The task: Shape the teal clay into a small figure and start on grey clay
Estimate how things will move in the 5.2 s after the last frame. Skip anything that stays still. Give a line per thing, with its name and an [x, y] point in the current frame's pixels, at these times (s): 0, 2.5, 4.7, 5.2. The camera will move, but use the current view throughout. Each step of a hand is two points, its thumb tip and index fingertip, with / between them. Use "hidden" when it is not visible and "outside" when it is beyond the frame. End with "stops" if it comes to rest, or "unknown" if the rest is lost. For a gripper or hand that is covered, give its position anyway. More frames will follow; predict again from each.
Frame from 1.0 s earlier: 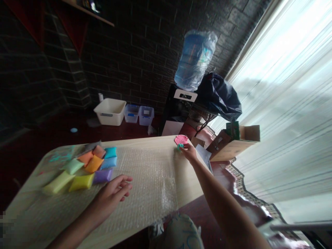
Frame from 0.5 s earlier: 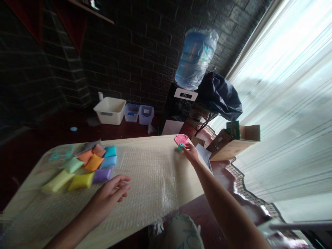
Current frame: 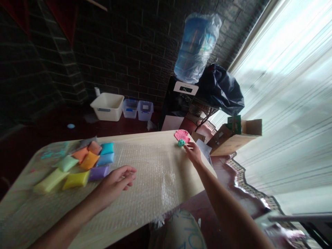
right hand: [184, 145]/[186, 143] [185, 145]/[185, 143] outside outside

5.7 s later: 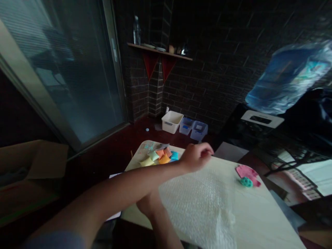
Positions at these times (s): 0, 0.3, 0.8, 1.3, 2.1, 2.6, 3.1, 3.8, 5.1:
grey clay packet: [162, 147] [162, 147] [162, 147] [162, 147] [162, 147] [166, 145] [167, 149] [166, 168] [168, 173]
left hand: [211, 152]/[213, 154] [160, 150]/[162, 152] [166, 160]/[168, 161] [149, 157]/[152, 154] [151, 161]/[148, 157] [148, 154]/[147, 152] [155, 162]/[153, 152] [174, 174]/[168, 169] [170, 178]/[171, 170]
right hand: [136, 184]/[137, 176] [165, 173]/[161, 173] [174, 167]/[174, 167] [177, 167]/[179, 167] [178, 166]/[179, 166] [166, 142]/[170, 140] [163, 141]/[168, 146] [172, 165]/[171, 173] [170, 168]/[171, 170]

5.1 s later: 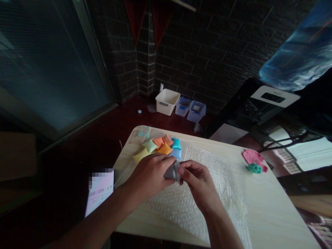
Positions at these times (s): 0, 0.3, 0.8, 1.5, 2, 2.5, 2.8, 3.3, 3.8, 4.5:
grey clay packet: [172, 172] [172, 172] [173, 172] [178, 162] [177, 164] [176, 165] [176, 164] [176, 166] [175, 163] [173, 173]
left hand: [175, 178]/[176, 167] [176, 179]/[176, 169] [168, 175]/[172, 167] [179, 167]/[173, 168] [172, 168]/[172, 173] [171, 165]/[170, 170] [172, 169]/[172, 173] [170, 168]/[171, 172] [172, 171]/[173, 176] [173, 183]/[179, 166]
right hand: [178, 169]/[178, 171] [179, 170]/[179, 172] [177, 176]/[173, 178] [180, 164]/[180, 174] [177, 169]/[177, 178] [178, 169]/[179, 179] [176, 169]/[176, 179] [177, 172]/[179, 182] [175, 172]/[174, 179] [178, 174]/[175, 180]

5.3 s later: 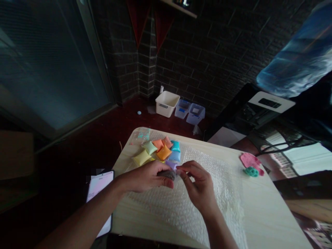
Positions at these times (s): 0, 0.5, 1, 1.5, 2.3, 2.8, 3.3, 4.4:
grey clay packet: [167, 174] [167, 173] [168, 173] [172, 165] stops
left hand: [177, 186]/[176, 181] [176, 183]/[176, 180] [175, 163]/[176, 174] [172, 155]/[171, 161] [173, 160]/[171, 164] [172, 157]/[171, 161] [171, 158]/[169, 164] [170, 154]/[168, 162]
right hand: [180, 170]/[177, 172] [172, 182]/[174, 184] unknown

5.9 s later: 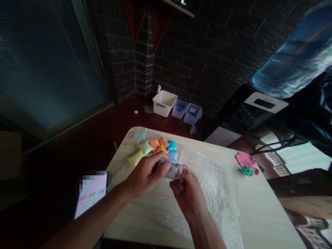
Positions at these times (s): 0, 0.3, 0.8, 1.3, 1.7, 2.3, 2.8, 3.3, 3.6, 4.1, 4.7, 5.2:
grey clay packet: [171, 170] [171, 170] [166, 165] [165, 166] [164, 167] [167, 166] [167, 167] [169, 169] [167, 170] [164, 175] [167, 171] [166, 173]
left hand: [170, 164]/[170, 169] [169, 162]/[168, 168] [161, 151]/[161, 153] [161, 153]/[161, 157] [160, 154]/[161, 160] [176, 164]/[179, 166] [168, 154]/[166, 169] [170, 157]/[164, 171] [170, 157]/[171, 168] [168, 160]/[168, 169] [166, 156]/[163, 170] [161, 163]/[163, 171]
right hand: [180, 168]/[183, 178] [179, 169]/[180, 176] [173, 175]/[170, 177] [164, 178]/[166, 181] [163, 176]/[168, 178] [178, 170]/[179, 177] [178, 168]/[174, 165] [178, 170]/[171, 169] [181, 171]/[170, 164] [174, 180]/[168, 169] [168, 179]/[166, 173] [166, 179]/[161, 175]

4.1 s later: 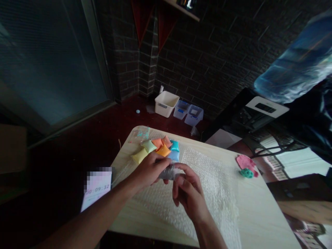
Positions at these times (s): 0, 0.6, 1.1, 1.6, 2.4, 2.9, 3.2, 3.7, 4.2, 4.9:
left hand: [172, 158]/[172, 168] [171, 155]/[168, 168] [167, 161]/[167, 169] [177, 174]/[181, 160] [162, 171]/[166, 168] [165, 171]/[169, 169] [163, 176]/[168, 174] [164, 177]/[169, 173] [166, 175]/[170, 167] [168, 181]/[168, 176]
right hand: [179, 178]/[172, 167] [173, 176]/[170, 172] [170, 176]/[165, 172] [179, 174]/[178, 172] [167, 181]/[167, 173] [165, 183]/[165, 171] [163, 185]/[165, 182] [161, 187]/[162, 180] [170, 180]/[166, 169] [171, 181]/[170, 173]

